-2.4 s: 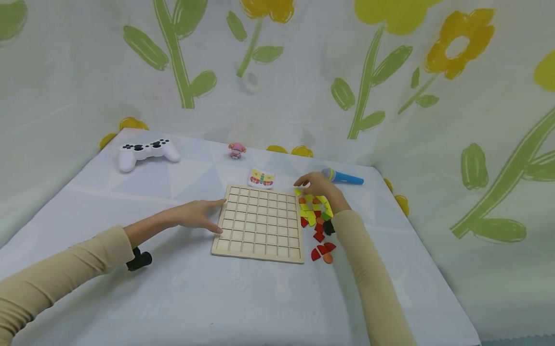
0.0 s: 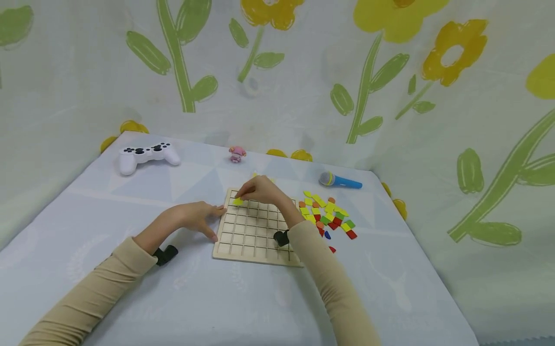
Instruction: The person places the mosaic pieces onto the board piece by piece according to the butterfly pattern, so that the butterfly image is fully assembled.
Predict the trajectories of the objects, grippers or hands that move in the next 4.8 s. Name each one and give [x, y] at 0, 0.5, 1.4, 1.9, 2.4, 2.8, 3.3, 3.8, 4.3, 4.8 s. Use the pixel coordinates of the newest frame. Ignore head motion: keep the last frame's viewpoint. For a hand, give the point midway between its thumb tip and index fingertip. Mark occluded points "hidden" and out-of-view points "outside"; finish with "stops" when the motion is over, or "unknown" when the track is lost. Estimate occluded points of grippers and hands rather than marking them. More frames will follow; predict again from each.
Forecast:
yellow mosaic piece: [304, 210] [304, 210] [304, 210] [304, 210] [304, 210] [304, 210] [306, 209] [286, 202] [253, 204] [244, 201]
right hand: [236, 198] [232, 197] [252, 185] [285, 188] [301, 207] [301, 211] [302, 209] [285, 198] [252, 201] [243, 197]

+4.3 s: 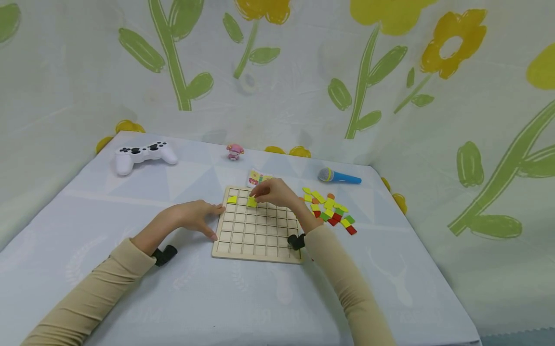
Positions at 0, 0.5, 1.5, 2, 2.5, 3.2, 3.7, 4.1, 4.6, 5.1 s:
yellow mosaic piece: [303, 214] [303, 214] [303, 214] [303, 214] [303, 214] [304, 213] [292, 200] [269, 199] [254, 201] [251, 201]
right hand: [251, 199] [241, 195] [253, 195] [279, 193] [299, 210] [302, 213] [290, 198] [267, 197] [252, 197] [248, 199]

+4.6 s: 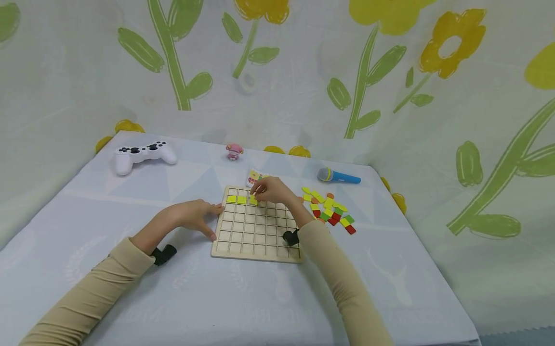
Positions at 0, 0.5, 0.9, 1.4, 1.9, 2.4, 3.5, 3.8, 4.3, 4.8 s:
round orange mosaic piece: [300, 200] [300, 200] [300, 200] [300, 200] [300, 199] [304, 202] [265, 201] stops
right hand: [251, 196] [248, 199] [250, 197] [279, 197] [297, 201] [302, 203] [263, 200] [260, 201] [262, 201] [285, 204]

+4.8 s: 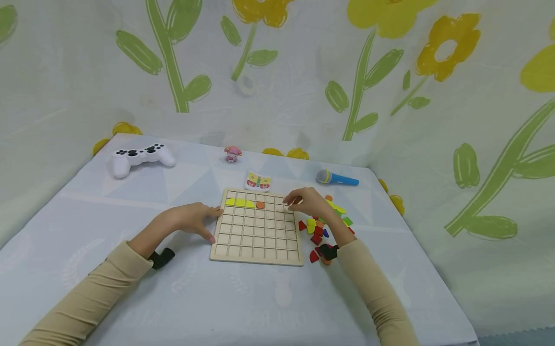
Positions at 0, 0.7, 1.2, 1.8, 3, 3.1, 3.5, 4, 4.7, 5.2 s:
yellow mosaic piece: [310, 229] [310, 229] [309, 224] [279, 210] [271, 206] stops
yellow mosaic piece: [311, 222] [311, 222] [311, 222] [311, 222] [311, 222] [311, 222] [311, 222] [311, 222] [312, 222] [291, 208]
right hand: [284, 207] [309, 232] [307, 226] [276, 207] [271, 207] [271, 207] [288, 207] [311, 227] [310, 223] [290, 204]

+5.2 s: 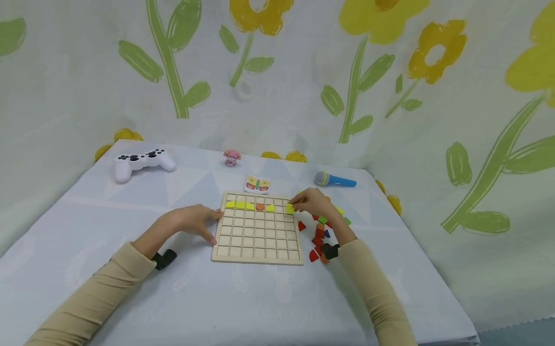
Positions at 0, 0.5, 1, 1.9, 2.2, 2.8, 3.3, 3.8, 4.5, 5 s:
yellow mosaic piece: [290, 209] [280, 208] stops
yellow mosaic piece: [303, 193] [303, 193] [303, 193] [303, 193] [303, 193] [303, 197] [301, 193] [295, 201] [288, 208] [288, 208]
right hand: [289, 205] [279, 206] [280, 209] [309, 200] [306, 194] [304, 197] [301, 195] [294, 199] [286, 206] [285, 207]

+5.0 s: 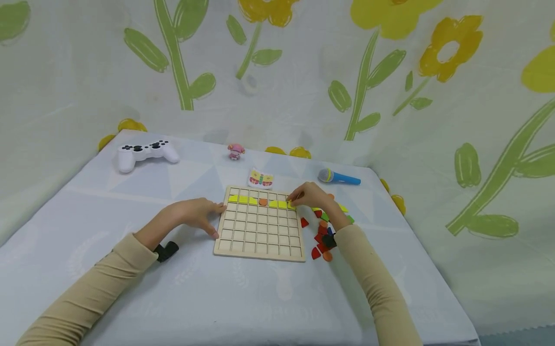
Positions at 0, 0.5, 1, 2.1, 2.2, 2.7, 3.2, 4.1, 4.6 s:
yellow mosaic piece: hidden hidden [307, 201] [272, 197] [266, 197] [240, 206] [233, 204] stops
right hand: [288, 203] [289, 204] [303, 201] [270, 196] [265, 196] [238, 202] [231, 201] [246, 201] [286, 209]

